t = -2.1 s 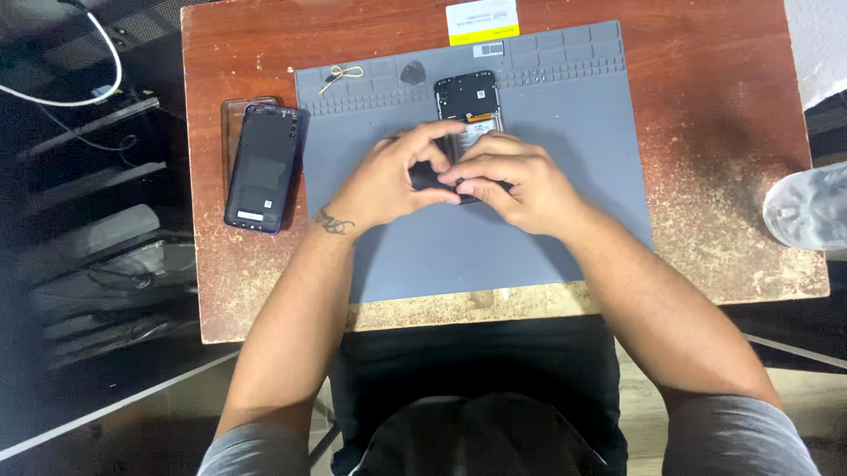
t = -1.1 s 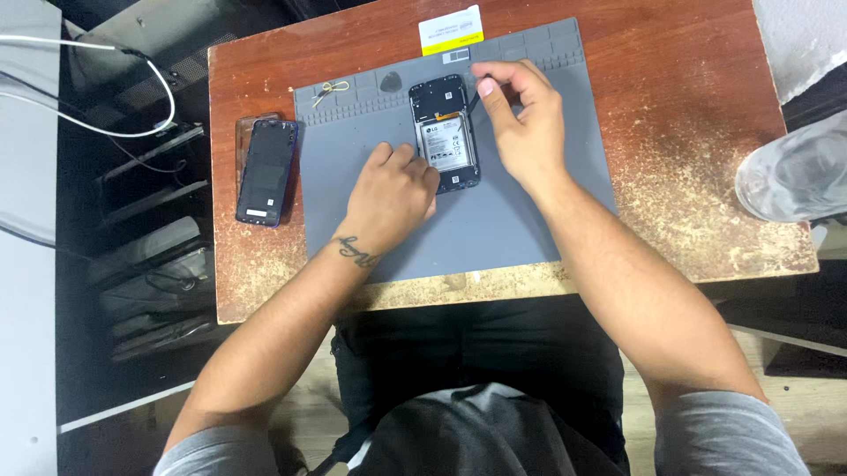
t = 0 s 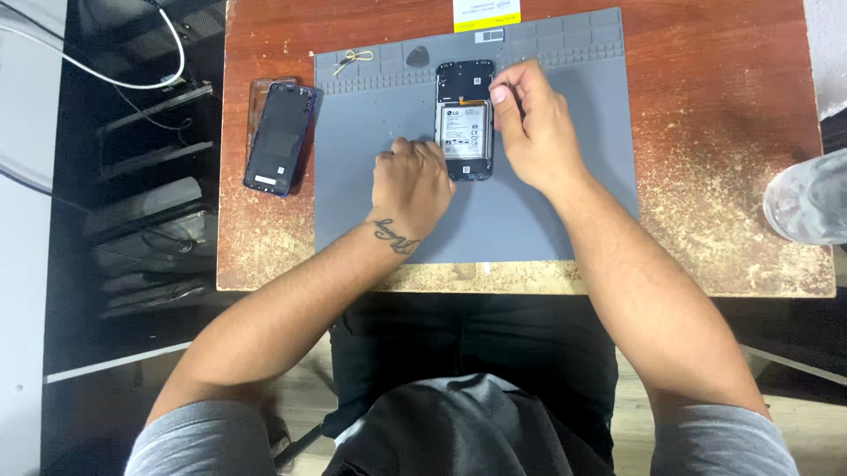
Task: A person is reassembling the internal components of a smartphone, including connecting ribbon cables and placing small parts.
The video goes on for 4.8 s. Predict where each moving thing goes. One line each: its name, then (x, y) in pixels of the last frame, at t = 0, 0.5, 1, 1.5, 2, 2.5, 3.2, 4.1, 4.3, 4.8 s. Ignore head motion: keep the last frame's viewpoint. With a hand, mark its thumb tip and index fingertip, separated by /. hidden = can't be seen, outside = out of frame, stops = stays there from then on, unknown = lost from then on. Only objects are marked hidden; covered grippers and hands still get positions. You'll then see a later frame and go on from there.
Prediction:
small black screwdriver: (495, 90) (492, 94) (492, 94) (494, 92) (489, 96) (477, 107) (539, 83) (558, 59) (568, 21) (527, 52)
left hand: (434, 167)/(422, 167) (439, 178)/(426, 172) (429, 158)/(418, 176) (432, 162)/(429, 181) (449, 184)/(438, 162) (432, 141)/(426, 143) (425, 86)/(428, 87) (376, 68)/(379, 71) (378, 72)/(383, 70) (376, 77)/(373, 56)
right hand: (500, 90)/(499, 95) (498, 95)/(495, 97) (498, 94)/(494, 87) (500, 93)/(494, 86) (498, 98)/(490, 93) (490, 106)/(482, 109) (524, 85)/(525, 86) (559, 57)/(563, 53) (565, 35)/(553, 13) (530, 53)/(526, 51)

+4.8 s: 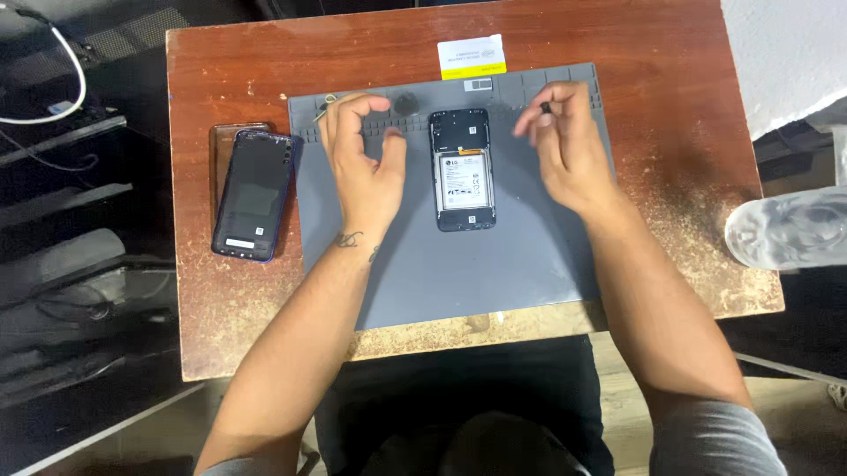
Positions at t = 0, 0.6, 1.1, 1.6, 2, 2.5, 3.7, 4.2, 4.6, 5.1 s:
opened smartphone with exposed battery: (462, 169) (462, 169) (467, 168) (454, 169) (449, 196) (458, 203) stops
small black screwdriver: (544, 111) (553, 110) (574, 98) (574, 100) (548, 117) (499, 199) (484, 214) stops
left hand: (388, 134)/(388, 113) (423, 160)/(416, 107) (513, 173)/(442, 128) (489, 186)/(445, 151) (456, 236)/(455, 171) (487, 214)/(487, 191) (474, 217)/(480, 216) (473, 217)/(474, 220) (474, 219)/(475, 220) (479, 224)/(477, 221)
right hand: (548, 113)/(542, 110) (558, 103)/(551, 99) (581, 86)/(584, 79) (581, 86)/(583, 80) (545, 110)/(560, 107) (495, 200)/(503, 188) (471, 220)/(486, 211) (470, 221)/(484, 211) (470, 222)/(484, 212) (467, 223)/(478, 215)

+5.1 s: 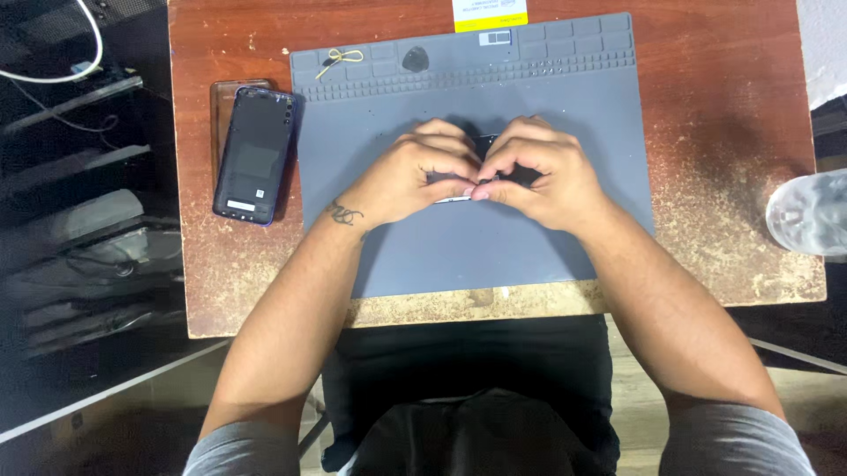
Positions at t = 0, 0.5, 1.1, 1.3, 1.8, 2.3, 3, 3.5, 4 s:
right hand: (467, 190)/(480, 182) (485, 186)/(475, 187) (479, 189)/(471, 186) (475, 205)/(470, 180) (478, 199)/(475, 174) (478, 202)/(477, 173) (481, 187)/(480, 178) stops

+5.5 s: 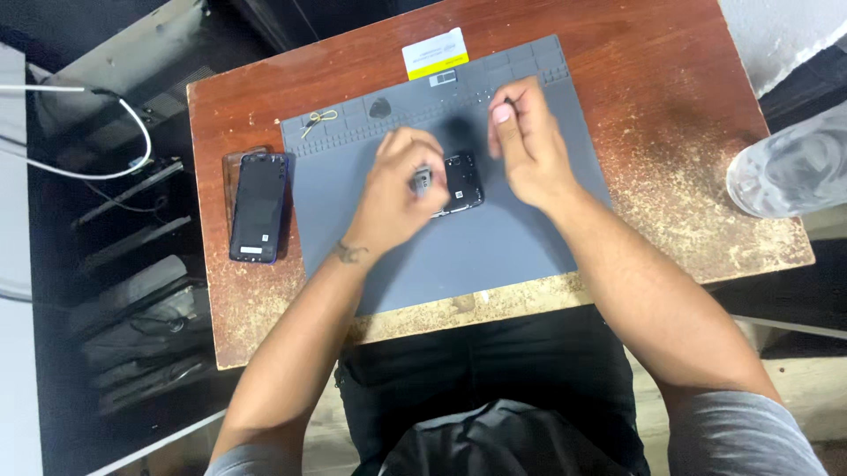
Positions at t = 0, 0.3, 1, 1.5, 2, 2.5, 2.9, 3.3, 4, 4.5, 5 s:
small black screwdriver: (508, 106) (448, 156) (506, 124) (521, 84) (522, 79) (460, 138) (455, 165) (457, 170) (464, 184) stops
left hand: (439, 183)/(438, 184) (439, 155)/(439, 158) (406, 145)/(408, 144) (364, 125)/(365, 126) (369, 127)/(371, 128) (385, 133)/(386, 132) (418, 155)/(414, 177) (423, 166)/(428, 160) (462, 198)/(455, 196) stops
right hand: (500, 106)/(496, 112) (450, 157)/(452, 153) (485, 121)/(493, 119) (513, 83)/(515, 82) (520, 81)/(511, 81) (449, 145)/(456, 134) (447, 172)/(451, 160) (445, 176)/(459, 166) (442, 192)/(463, 183) stops

